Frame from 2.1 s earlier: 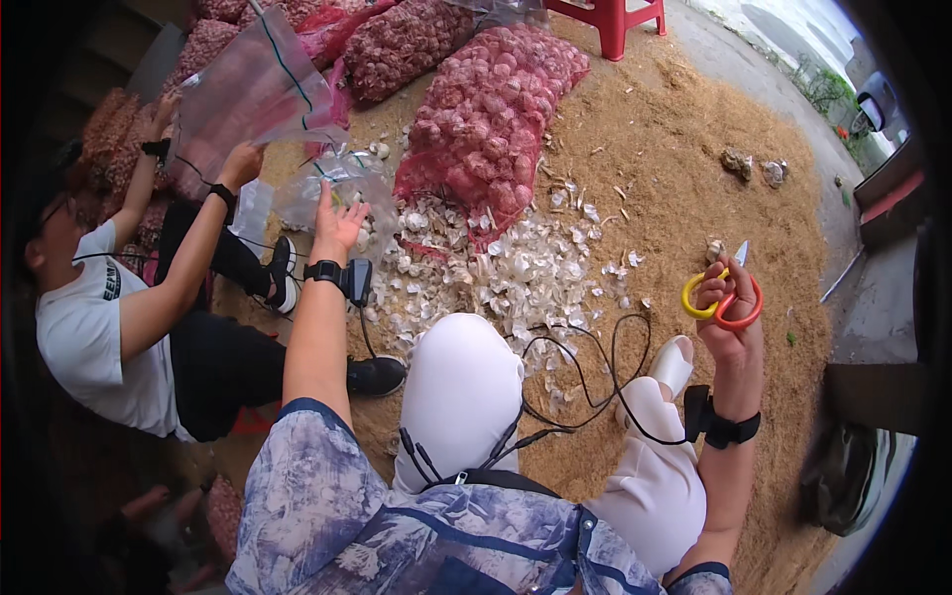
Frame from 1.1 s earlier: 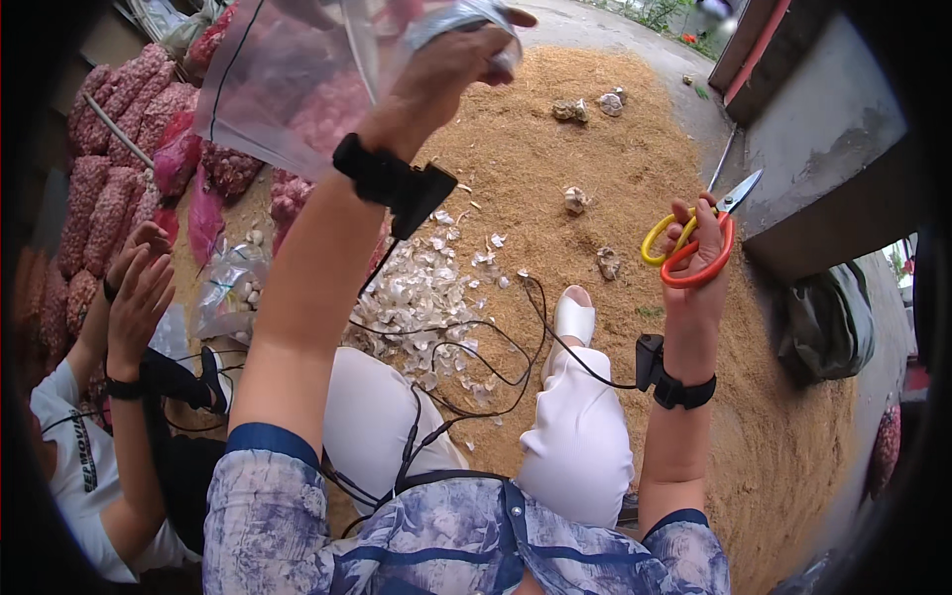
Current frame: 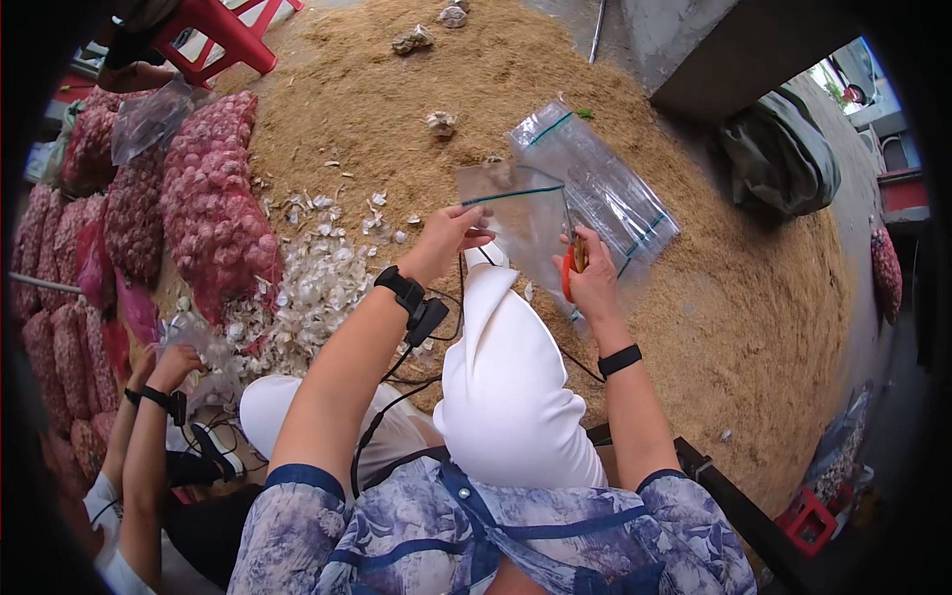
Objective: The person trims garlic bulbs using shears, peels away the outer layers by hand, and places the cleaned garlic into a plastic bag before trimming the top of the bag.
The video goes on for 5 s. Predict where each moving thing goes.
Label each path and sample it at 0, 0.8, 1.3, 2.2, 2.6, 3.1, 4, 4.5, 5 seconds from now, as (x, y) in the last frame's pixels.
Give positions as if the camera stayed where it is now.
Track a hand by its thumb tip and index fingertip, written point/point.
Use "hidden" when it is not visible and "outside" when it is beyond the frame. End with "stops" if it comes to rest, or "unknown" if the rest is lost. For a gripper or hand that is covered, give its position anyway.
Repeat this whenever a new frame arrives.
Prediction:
shears with orange and yellow handles: (571, 256) (548, 243) (600, 211) (820, 65) (565, 145) (548, 145) (498, 104) (525, 131) (510, 132)
single clear zip bag: (515, 220) (494, 186) (511, 211) (596, 88) (501, 199) (486, 194) (472, 180) (485, 212) (473, 213)
left hand: (478, 211)/(487, 215) (503, 224)/(502, 228) (469, 225)/(458, 236) (482, 172)/(476, 168) (445, 234)/(443, 230) (373, 282)/(376, 281) (382, 280)/(371, 237) (452, 300)/(464, 262) (464, 295)/(481, 275)
right hand: (558, 257)/(577, 232) (526, 254)/(543, 232) (579, 212)/(594, 193) (794, 60)/(810, 24) (551, 156)/(560, 132) (527, 154)/(535, 130) (488, 105)/(504, 88) (509, 133)/(518, 119) (493, 135)/(506, 120)

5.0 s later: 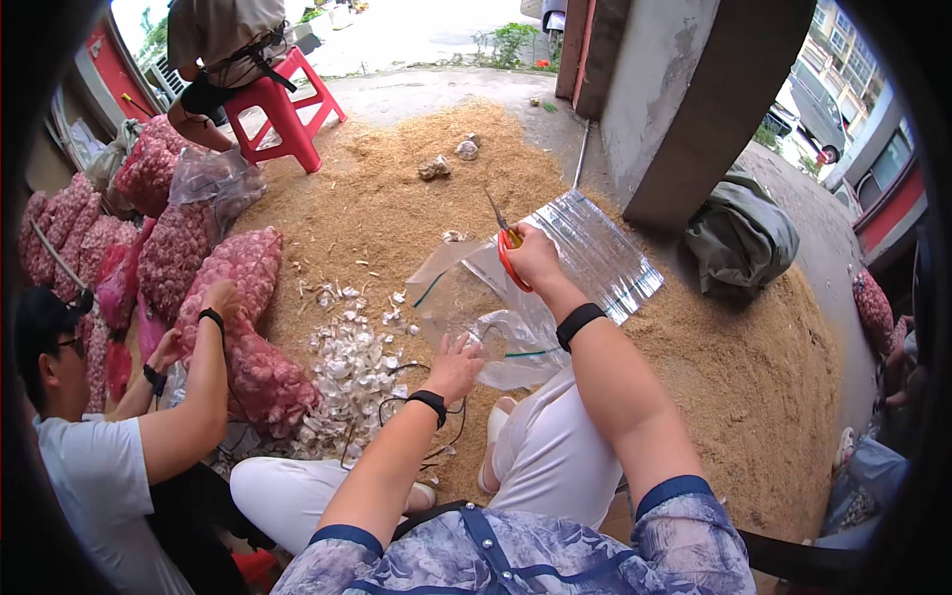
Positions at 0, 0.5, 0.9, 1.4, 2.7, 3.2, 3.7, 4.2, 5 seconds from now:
shears with orange and yellow handles: (509, 242) (504, 244) (575, 297) (554, 292) (540, 243) (534, 270) (399, 370) (424, 387) (427, 430)
single clear zip bag: (479, 309) (481, 319) (530, 330) (519, 351) (510, 325) (506, 326) (444, 336) stops
white garlic bulb: hidden hidden hidden hidden (291, 397) (358, 364) (360, 396) (392, 409) (372, 401)
left hand: (468, 380)/(482, 365) (455, 393)/(466, 363) (416, 387)/(419, 363) (344, 377)/(343, 350) (305, 390)/(284, 393) (349, 350)/(355, 356) (338, 378)/(372, 383) (378, 389)/(402, 394) (337, 381)/(374, 382)
right hand: (497, 244)/(507, 234) (494, 243)/(503, 234) (547, 245)/(552, 262) (547, 294)/(555, 276) (516, 245)/(525, 228) (533, 276)/(535, 256) (381, 393)/(395, 364) (404, 403)/(413, 380) (413, 443)/(422, 415)

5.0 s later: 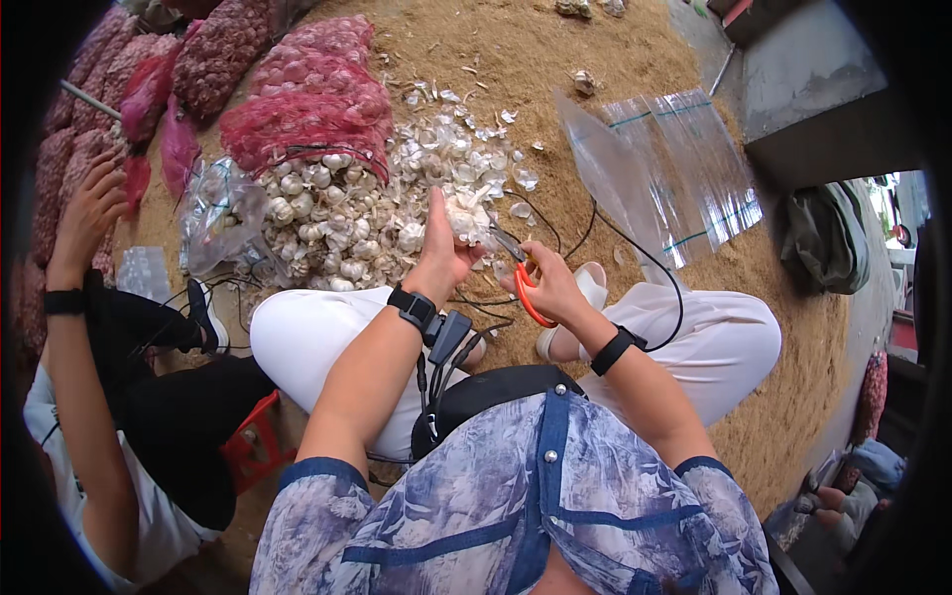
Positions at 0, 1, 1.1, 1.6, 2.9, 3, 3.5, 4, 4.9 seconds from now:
shears with orange and yellow handles: (524, 271) (522, 270) (521, 271) (533, 240) (542, 227) (540, 227) (535, 219) (547, 211) (529, 219)
white garlic bulb: (467, 220) (475, 229) (475, 228) (490, 244) (504, 230) stops
left hand: (432, 187)/(474, 199) (454, 194)/(486, 213) (454, 198)/(485, 215) (480, 212)/(501, 224) (477, 201)/(476, 203) (498, 216)/(494, 210) (481, 206)/(476, 211) (495, 216)/(487, 207) (502, 226)/(496, 208)
right hand: (505, 282)/(521, 251) (505, 276)/(518, 251) (504, 278)/(517, 255) (503, 249)/(518, 239) (519, 228)/(520, 218) (518, 232)/(521, 220) (507, 250)/(518, 208) (520, 238)/(529, 194) (520, 241)/(527, 200)

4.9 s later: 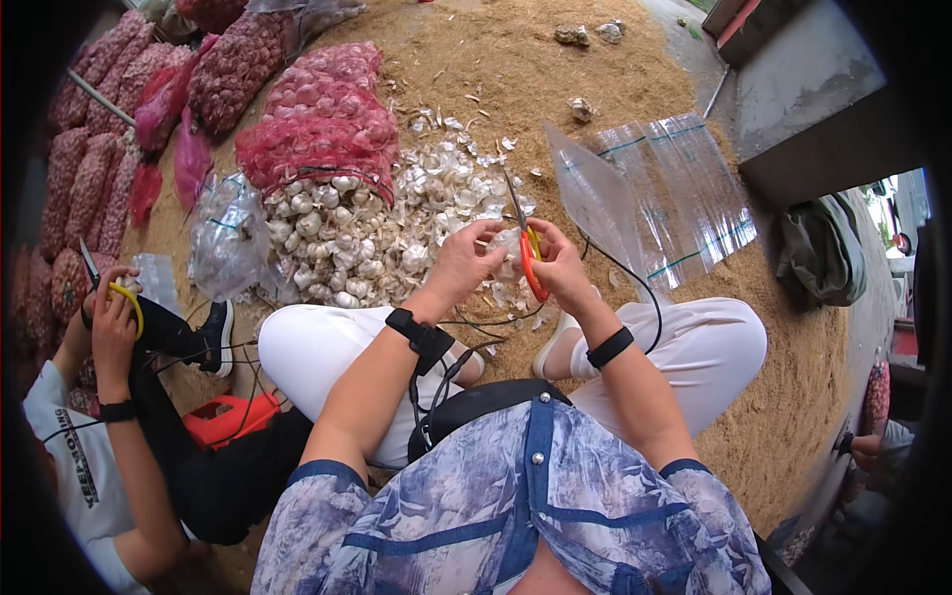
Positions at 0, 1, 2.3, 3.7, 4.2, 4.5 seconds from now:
shears with orange and yellow handles: (527, 241) (547, 236) (550, 240) (535, 245) (537, 246) (543, 246)
left hand: (501, 247)/(496, 231) (507, 252)/(498, 241) (510, 250)/(508, 244) (504, 252)/(497, 253) (497, 247)/(490, 246) (498, 240)/(488, 235)
right hand: (517, 261)/(525, 224) (531, 240)/(530, 227) (528, 249)/(534, 231) (511, 268)/(523, 236) stops

